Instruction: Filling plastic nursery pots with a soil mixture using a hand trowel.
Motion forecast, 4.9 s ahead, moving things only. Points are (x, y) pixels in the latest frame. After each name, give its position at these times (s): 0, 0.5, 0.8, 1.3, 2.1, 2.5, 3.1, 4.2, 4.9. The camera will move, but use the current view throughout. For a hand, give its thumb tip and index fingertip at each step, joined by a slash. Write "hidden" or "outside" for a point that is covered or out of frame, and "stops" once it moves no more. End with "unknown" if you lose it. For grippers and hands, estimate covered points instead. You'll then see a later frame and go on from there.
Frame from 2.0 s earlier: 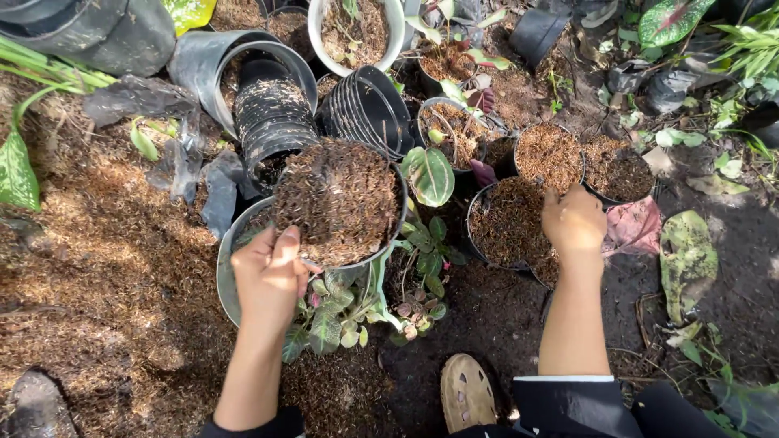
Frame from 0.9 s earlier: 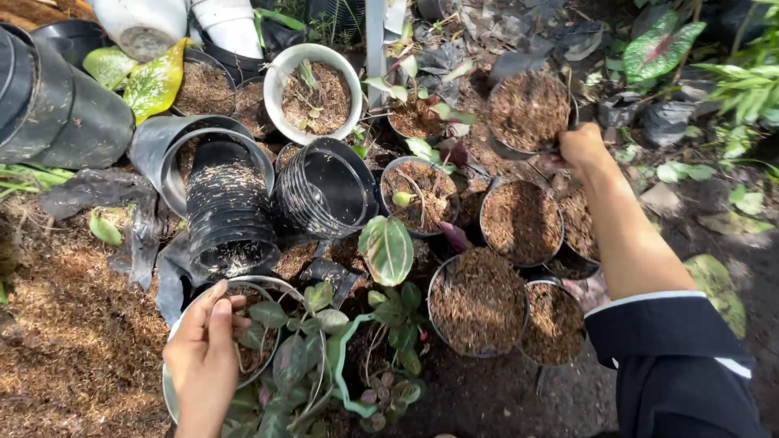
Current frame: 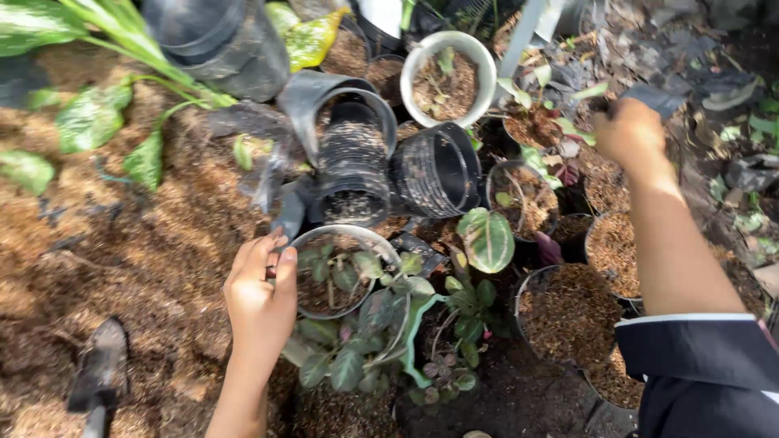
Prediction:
black plastic nursery pot: hidden outside outside outside outside (197, 435) (215, 386) (255, 371) (217, 340)
hand trowel with green-tipped handle: (97, 389) (97, 389) (97, 389) (97, 389) (97, 389) (148, 391) (145, 274) (209, 319) (165, 342)
left hand: (288, 252)/(282, 233) outside outside outside (200, 426)/(204, 426) outside (131, 312)/(109, 300) (179, 364)/(186, 332) (118, 405)/(132, 361)
right hand: (595, 119)/(611, 113) (156, 351)/(157, 305) outside/(137, 422) outside/(147, 420) outside/(188, 385) (239, 417)/(270, 332) (243, 381)/(292, 300) (275, 357)/(307, 313) (250, 346)/(282, 307)

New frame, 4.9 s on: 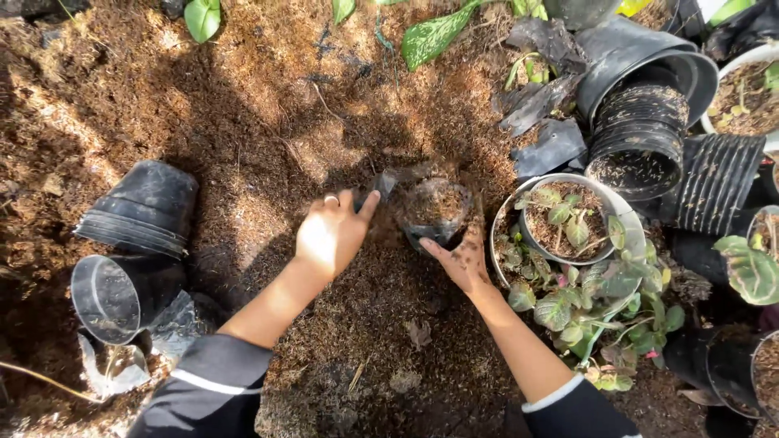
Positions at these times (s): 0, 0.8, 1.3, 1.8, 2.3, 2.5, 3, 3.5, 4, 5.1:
black plastic nursery pot: (435, 213) (431, 222) (431, 222) (431, 222) (431, 229) (428, 239) stops
hand trowel with green-tipped handle: (380, 191) (383, 205) (303, 172) (333, 246) (328, 208) (359, 203) (347, 189) (329, 233) (351, 212) (384, 239)
left hand: (347, 221)/(370, 191) (351, 239)/(371, 203) (275, 209)/(285, 181) (336, 261)/(334, 257) (326, 237)/(319, 216) (341, 228)/(344, 198) (332, 231)/(327, 199) (321, 267)/(317, 250) (343, 259)/(333, 230) (345, 282)/(364, 252)
right hand: (427, 233)/(459, 216) (541, 86)/(546, 89) (415, 244)/(436, 226) (410, 253)/(429, 236) (426, 231)/(430, 226) (483, 197)/(482, 185) (433, 221)/(443, 197) (403, 266)/(416, 206) (449, 209)/(454, 180) (466, 232)/(468, 177)

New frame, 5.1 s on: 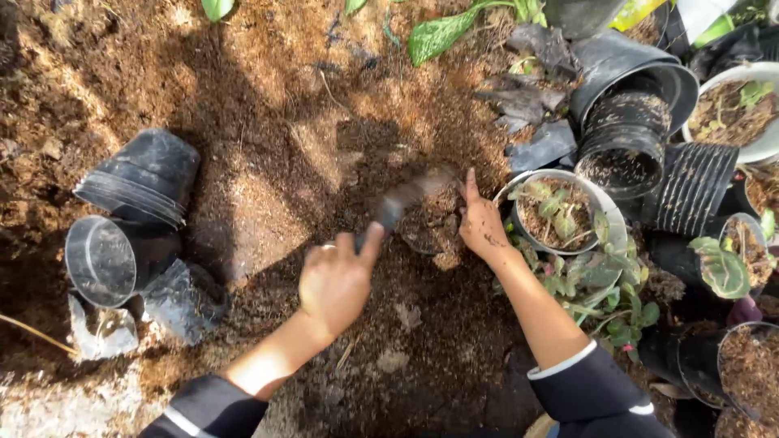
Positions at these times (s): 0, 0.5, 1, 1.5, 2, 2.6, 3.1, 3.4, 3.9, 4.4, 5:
black plastic nursery pot: (435, 223) (428, 213) (457, 296) (453, 238) (507, 221) (491, 290) (452, 290) (441, 297) stops
black plastic nursery pot: (117, 259) (117, 259) (117, 259) (117, 259) (117, 259) (117, 259) (117, 259) (117, 259) (117, 259) (71, 257) (360, 200)
hand trowel with green-tipped handle: (394, 207) (343, 166) (346, 177) (360, 255) (386, 329) (363, 262) (346, 186) (341, 221) (280, 230) stops
thin dry stick: (344, 354) (344, 354) (344, 354) (344, 354) (349, 320) (353, 289) (360, 224) (360, 258) (347, 254) (302, 256) (213, 261)
left hand: (351, 250)/(372, 222) (325, 210)/(319, 182) (324, 220)/(322, 189) (335, 286)/(332, 284) (365, 335)/(348, 331) (359, 263)/(332, 272) (332, 196)/(319, 215) (322, 231)/(300, 251) (287, 267)/(269, 255) (116, 241)/(58, 257) (363, 247)/(368, 242)
right hand: (469, 215)/(475, 161) (461, 198)/(460, 188) (467, 261)/(453, 251) (483, 199)/(476, 190) (554, 195)/(550, 189) (528, 255)/(521, 246) (488, 261)/(480, 247) (469, 277)/(462, 246) (347, 280)/(344, 278) (303, 287)/(299, 269) (383, 205)/(382, 204)

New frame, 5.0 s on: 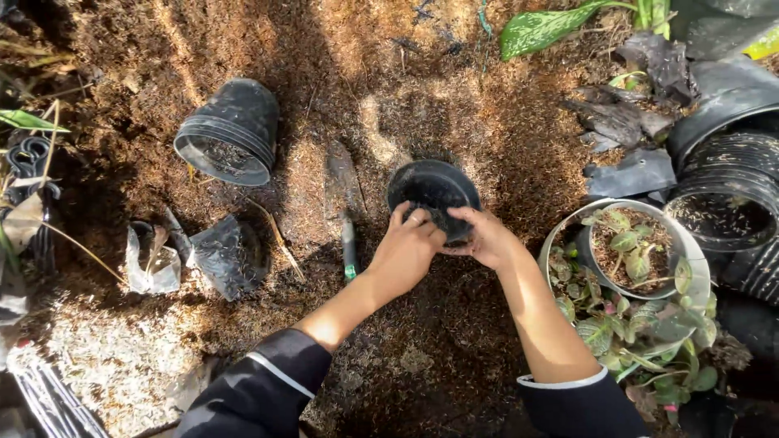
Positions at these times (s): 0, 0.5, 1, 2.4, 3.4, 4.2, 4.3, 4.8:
black plastic nursery pot: (433, 200) (472, 215) (464, 211) (469, 207) (475, 216) stops
hand trowel with green-tipped handle: (346, 213) (345, 196) (374, 185) (284, 207) (379, 195) (386, 187) (376, 188) (361, 228)
left hand: (426, 248)/(433, 244) (333, 245)/(329, 227) (363, 208)/(362, 189) (280, 232)/(263, 227) (363, 233)/(359, 204) (364, 227)/(371, 195) (356, 227)/(359, 194) (357, 242)/(354, 228)
right hand: (451, 209)/(447, 206) (466, 198)/(491, 199) (475, 168)/(481, 187) (501, 206)/(495, 205) (531, 192)/(508, 201) (446, 226)/(439, 198) (437, 237)/(436, 214) (463, 245)/(456, 227)

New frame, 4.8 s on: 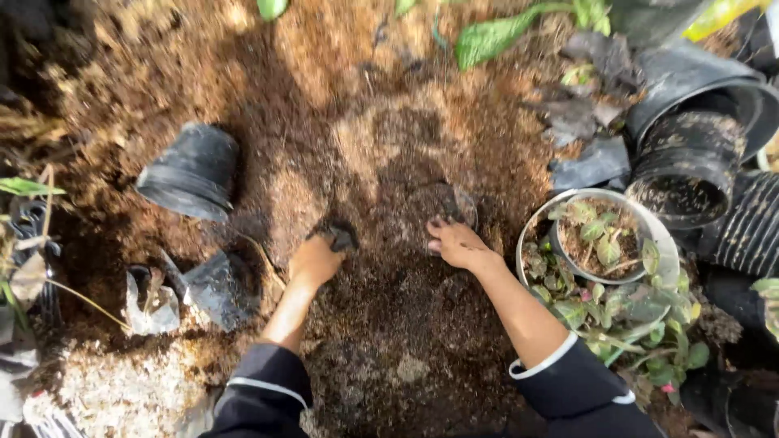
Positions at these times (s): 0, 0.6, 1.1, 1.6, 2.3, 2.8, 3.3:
black plastic nursery pot: (469, 311) (469, 311) (463, 304) (566, 262) outside outside hidden
black plastic nursery pot: (441, 215) (441, 215) (431, 212) (457, 134) outside outside outside
hand trowel with green-tipped handle: (338, 237) (362, 193) (322, 214) hidden hidden hidden hidden
left hand: (332, 251)/(329, 238) (336, 229)/(338, 221) (403, 226)/(407, 228) (390, 167)/(398, 178) (715, 200)/(717, 216) outside outside
right hand: (436, 244)/(428, 226) (475, 239)/(483, 249) (468, 273)/(474, 273) (602, 247)/(597, 244) outside outside outside

